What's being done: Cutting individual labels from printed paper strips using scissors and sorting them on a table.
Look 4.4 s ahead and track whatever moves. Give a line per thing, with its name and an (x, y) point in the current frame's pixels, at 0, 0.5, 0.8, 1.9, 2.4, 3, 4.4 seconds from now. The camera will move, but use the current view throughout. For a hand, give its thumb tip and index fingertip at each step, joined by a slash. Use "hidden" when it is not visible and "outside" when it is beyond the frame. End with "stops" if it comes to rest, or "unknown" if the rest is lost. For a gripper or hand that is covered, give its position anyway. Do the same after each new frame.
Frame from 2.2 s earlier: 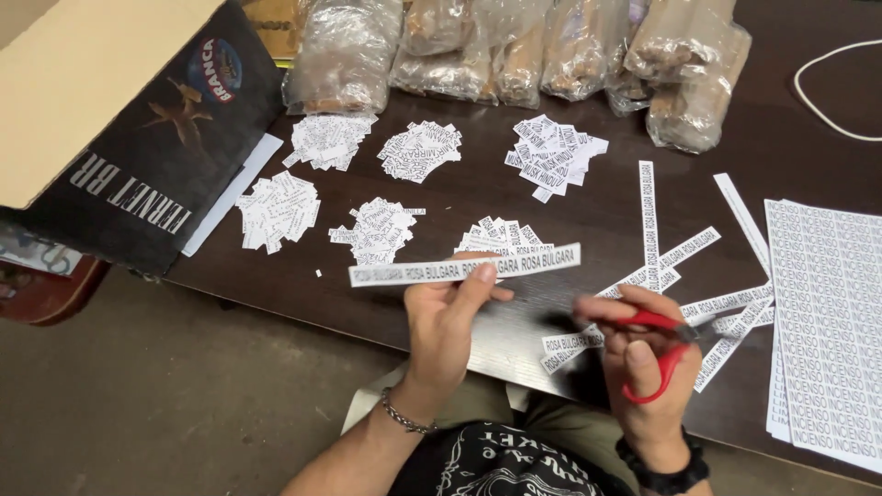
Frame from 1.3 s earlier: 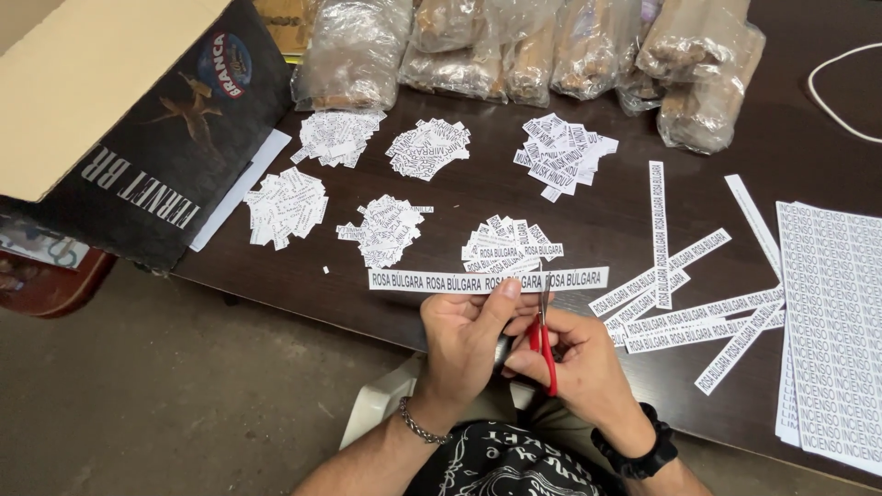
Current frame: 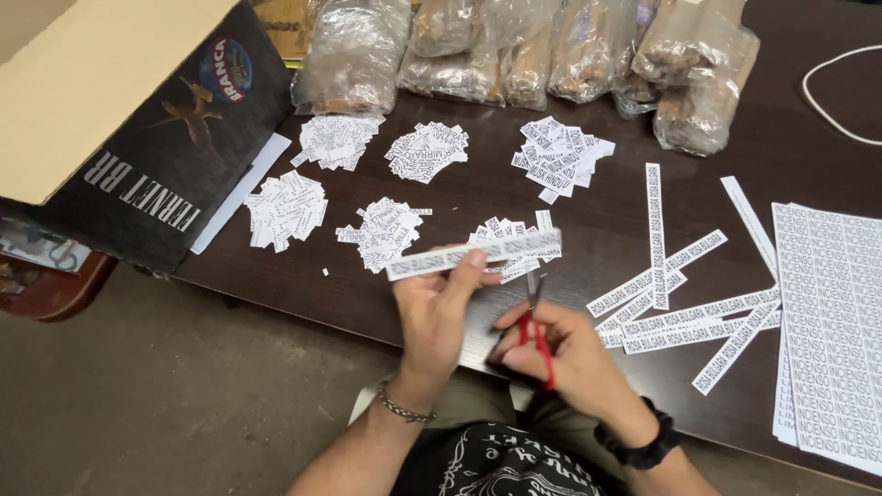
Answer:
red-handled scissors: (536, 331) (533, 320) (531, 314) (534, 332) (540, 335) (544, 359) (829, 404)
ROSA BULGARA paper strip: (474, 255) (502, 272) (499, 270) (541, 282) (541, 286) (510, 245) hidden
left hand: (483, 254)/(493, 257) (512, 269)/(526, 280) (511, 268)/(525, 284) (521, 281)/(507, 308) (522, 286)/(495, 319) (517, 245)/(502, 252) (607, 270)/(612, 222)
right hand: (504, 348)/(502, 325) (497, 339)/(495, 326) (496, 333)/(499, 334) (499, 352)/(500, 341) (504, 353)/(497, 341) (537, 395)/(514, 396) (811, 418)/(755, 394)

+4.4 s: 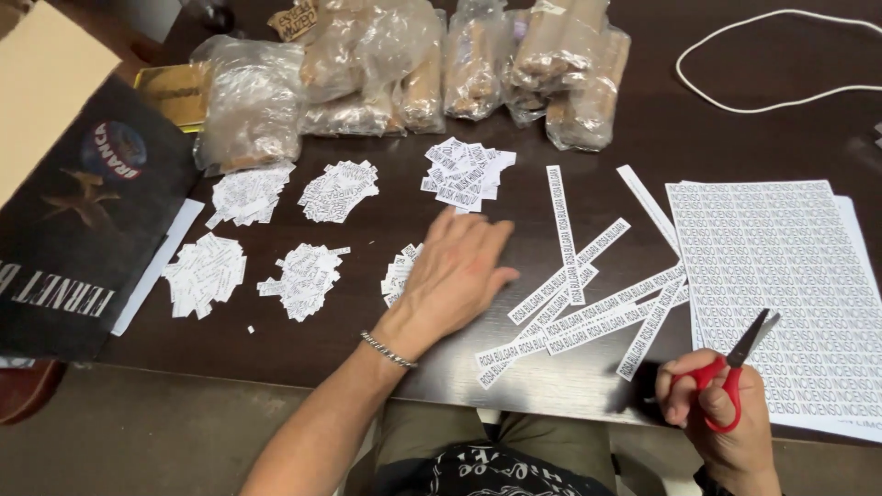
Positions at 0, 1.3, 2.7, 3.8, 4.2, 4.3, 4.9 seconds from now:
red-handled scissors: (728, 369) (684, 355) (515, 381) (503, 380) (466, 362) stops
ROSA BULGARA paper strip: (565, 234) (565, 234) (435, 369) (385, 319) (410, 330) stops
left hand: (516, 278)/(510, 231) (561, 281)/(598, 267) (384, 382)/(367, 366) (371, 322)/(387, 331) (407, 327)/(417, 330) (408, 324)/(417, 331) (410, 316)/(418, 329)
right hand: (711, 386)/(669, 371) (663, 366)/(624, 345) (468, 375)/(466, 358) (475, 409)/(465, 372) (433, 404)/(429, 363) (432, 404)/(427, 362) (432, 392)/(430, 362)

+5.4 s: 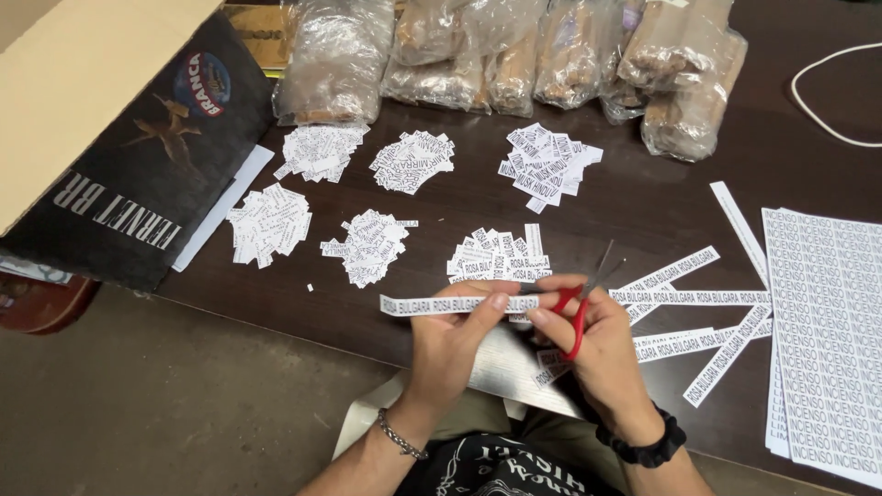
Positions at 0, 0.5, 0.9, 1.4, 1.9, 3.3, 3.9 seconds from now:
red-handled scissors: (579, 300) (532, 352) (527, 346) (553, 323) (586, 312) (664, 364) (633, 354)
ROSA BULGARA paper strip: (462, 304) (472, 279) (494, 297) (464, 293) (490, 270) (508, 279) hidden
left hand: (504, 299)/(512, 298) (472, 276)/(479, 270) (497, 291)/(502, 298) (497, 285)/(505, 279) (469, 275)/(477, 271) (524, 290)/(482, 325) (533, 310)/(543, 264)
right hand: (533, 314)/(534, 290) (503, 377)/(494, 348) (490, 369)/(487, 348) (516, 322)/(513, 313) (543, 321)/(541, 302) (652, 370)/(604, 370) (598, 374)/(610, 282)

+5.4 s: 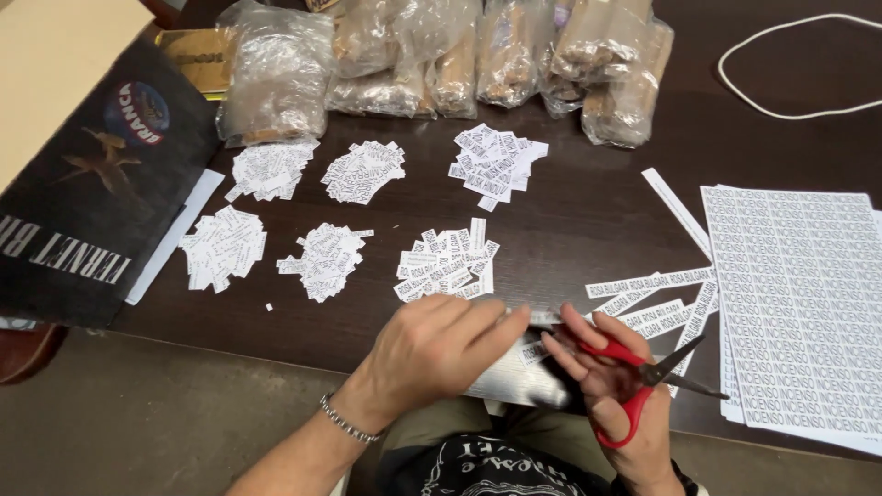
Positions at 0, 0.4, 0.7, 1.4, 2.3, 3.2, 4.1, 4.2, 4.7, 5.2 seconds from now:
red-handled scissors: (645, 376) (676, 354) (637, 371) (623, 333) (513, 347) (560, 294) (489, 346) (488, 346) (537, 302) (491, 356)
ROSA BULGARA paper strip: (537, 317) (538, 326) (520, 320) (433, 293) (452, 301) (436, 314) (453, 304) (453, 304) (444, 310) (453, 283)
left hand: (503, 313)/(518, 313) (403, 334)/(410, 334) (535, 407)/(528, 376) (456, 298)/(474, 316) (471, 306)/(490, 323) (476, 319)/(487, 298) (456, 303)/(479, 313) (455, 303)/(478, 313) (465, 311)/(483, 299) (429, 291)/(440, 289)
right hand: (601, 403)/(594, 319) (637, 361)/(634, 297) (592, 387)/(592, 313) (589, 339)/(577, 311) (475, 374)/(480, 364) (515, 305)/(525, 276) (454, 370)/(451, 351) (454, 371)/(450, 351) (494, 316)/(498, 292) (462, 379)/(458, 347)

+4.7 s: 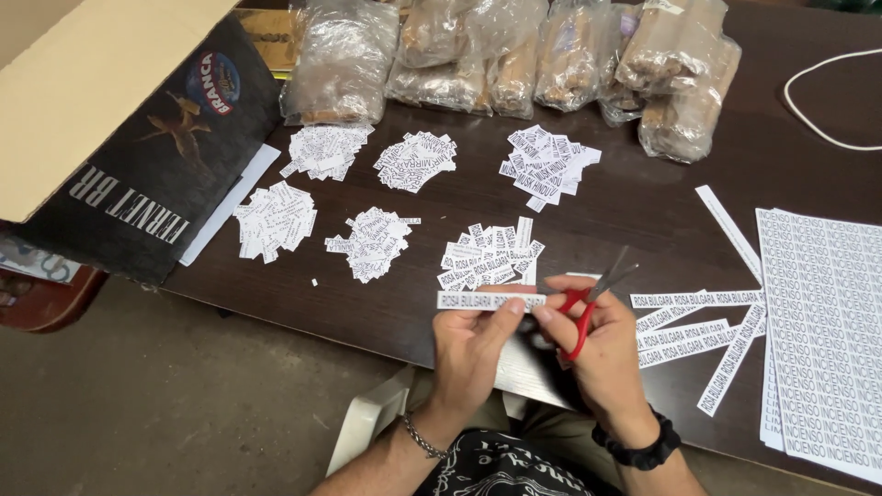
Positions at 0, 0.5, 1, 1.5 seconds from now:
red-handled scissors: (584, 303) (533, 351) (527, 339) (540, 328)
ROSA BULGARA paper strip: (492, 300) (507, 274) (529, 295) (496, 280)
left hand: (519, 301)/(536, 292) (484, 279)/(492, 279) (506, 294)/(488, 332) (503, 280)/(501, 304)
right hand: (539, 312)/(544, 289) (503, 370)/(499, 339) (489, 359)/(488, 347) (526, 338)/(504, 355)

